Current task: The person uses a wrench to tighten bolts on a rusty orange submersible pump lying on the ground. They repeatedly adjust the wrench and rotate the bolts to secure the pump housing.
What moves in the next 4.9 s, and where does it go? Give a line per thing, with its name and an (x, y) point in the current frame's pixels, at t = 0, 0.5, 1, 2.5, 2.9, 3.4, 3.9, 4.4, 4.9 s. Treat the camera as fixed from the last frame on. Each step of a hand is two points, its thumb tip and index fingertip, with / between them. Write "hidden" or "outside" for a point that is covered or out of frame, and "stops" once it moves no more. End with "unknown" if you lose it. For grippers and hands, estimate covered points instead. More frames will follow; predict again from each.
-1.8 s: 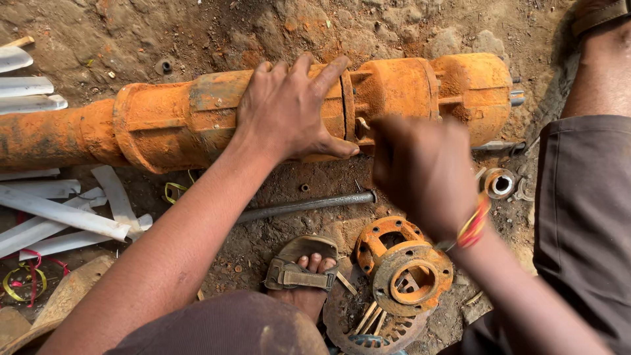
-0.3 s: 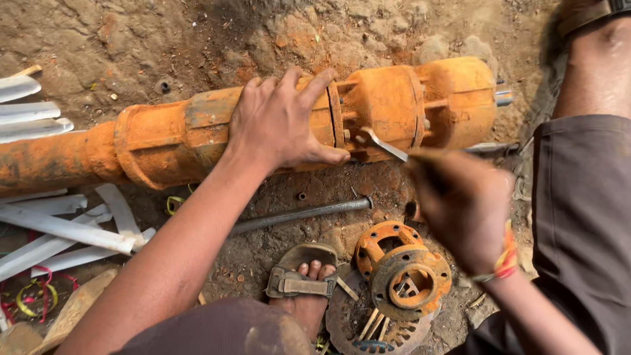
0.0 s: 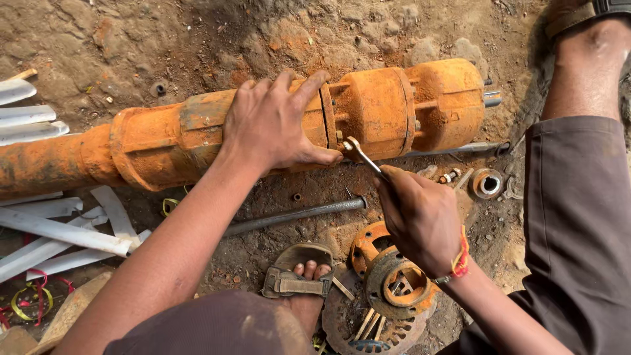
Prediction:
steel open-ended wrench: (375, 168) (354, 167) (347, 116) (347, 182) (347, 182) (347, 182) (347, 182) (347, 182) (342, 184)
left hand: (332, 170)/(316, 74) (335, 173)/(315, 73) (336, 165)/(310, 86) (335, 170)/(314, 74) stops
right hand: (380, 185)/(382, 174) (354, 177)/(363, 180) (338, 82)/(353, 83) (347, 145)/(337, 129) (346, 145)/(336, 128) (346, 145)/(337, 132) (345, 142)/(341, 129) (355, 156)/(341, 133) (363, 188)/(363, 184)

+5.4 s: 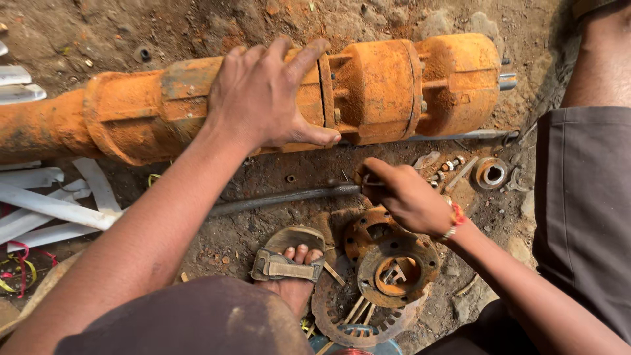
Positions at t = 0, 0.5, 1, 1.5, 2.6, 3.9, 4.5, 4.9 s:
steel open-ended wrench: (371, 181) (381, 172) (364, 133) (345, 141) (376, 46) (359, 147) (350, 74) (363, 61)
right hand: (373, 191)/(363, 178) (413, 159)/(392, 167) (382, 153)/(381, 136) (355, 157)/(353, 140) (378, 1)/(390, 4) (359, 156)/(368, 147) (349, 42)/(361, 54) (357, 40)/(360, 48)

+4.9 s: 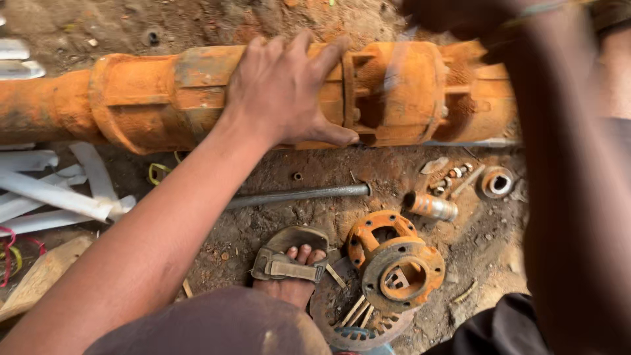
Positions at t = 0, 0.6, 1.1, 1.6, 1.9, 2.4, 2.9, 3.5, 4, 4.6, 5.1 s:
steel open-ended wrench: (396, 59) (394, 144) (380, 143) (383, 124) (376, 108) (372, 63) (457, 41) (388, 141) (373, 122) (372, 71) (409, 143)
left hand: (355, 140)/(347, 24) (346, 149)/(342, 39) (351, 146)/(346, 27) (351, 146)/(346, 28) (348, 144)/(343, 28) (354, 147)/(337, 40) (358, 145)/(352, 27) (353, 148)/(347, 30) (354, 147)/(349, 28) (352, 153)/(338, 44) (351, 152)/(348, 38)
right hand: (395, 36)/(397, 46) (411, 143)/(423, 138) (389, 155)/(392, 147) (389, 109)/(389, 103) (386, 77)/(380, 76) (368, 24)/(356, 28) (443, 63)/(439, 63) (396, 155)/(403, 150) (378, 137)/(386, 127) (373, 17)/(372, 20) (424, 137)/(433, 140)

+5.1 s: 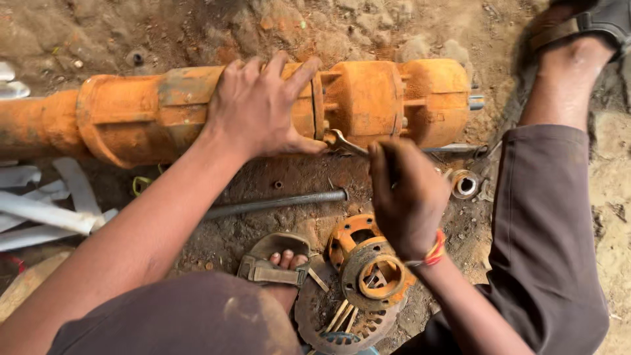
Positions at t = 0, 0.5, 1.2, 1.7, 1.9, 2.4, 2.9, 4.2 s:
steel open-ended wrench: (359, 151) (339, 159) (337, 154) (331, 152) (330, 150) (333, 130) (325, 129) (328, 157)
right hand: (371, 145)/(378, 148) (336, 180)/(345, 171) (342, 173)/(349, 162) (340, 172)/(346, 157) (334, 167)/(344, 150) (349, 107)/(352, 95) (330, 45)/(329, 43) (333, 179)/(333, 160)

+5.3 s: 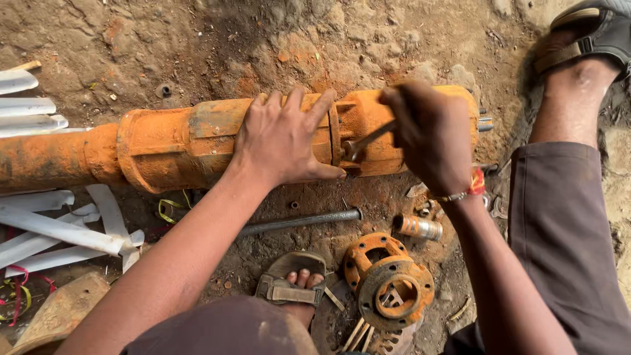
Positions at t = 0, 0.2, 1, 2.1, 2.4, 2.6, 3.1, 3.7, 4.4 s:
steel open-ended wrench: (377, 134) (437, 97) (350, 156) (376, 172) (366, 178) (357, 175) (349, 173) (349, 127) (378, 179)
right hand: (396, 89)/(390, 94) (452, 72)/(440, 79) (358, 170)/(360, 150) (390, 181)/(394, 170) (375, 191)/(380, 173) (370, 198)/(375, 180) (358, 195)/(354, 176) (341, 55)/(330, 64) (393, 180)/(393, 165)

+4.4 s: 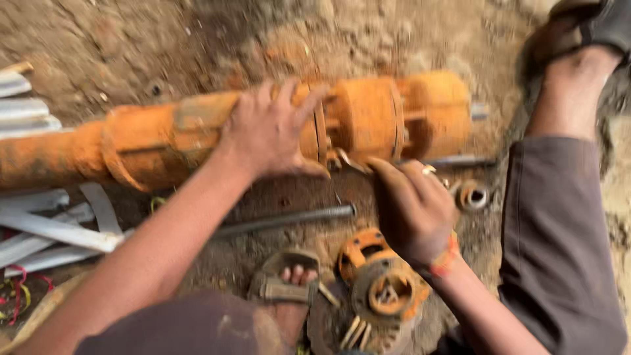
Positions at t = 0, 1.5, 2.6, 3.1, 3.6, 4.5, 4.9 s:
steel open-ended wrench: (359, 167) (343, 165) (323, 149) (332, 130) (339, 115) (332, 157) (326, 161)
left hand: (323, 182)/(318, 84) (326, 182)/(312, 82) (325, 183)/(308, 79) (327, 178)/(305, 77) stops
right hand: (374, 167)/(374, 152) (369, 148)/(371, 136) (353, 121)/(350, 92) (343, 72)/(335, 48) (353, 26)/(336, 27) (336, 187)/(339, 172) (319, 183)/(310, 176)

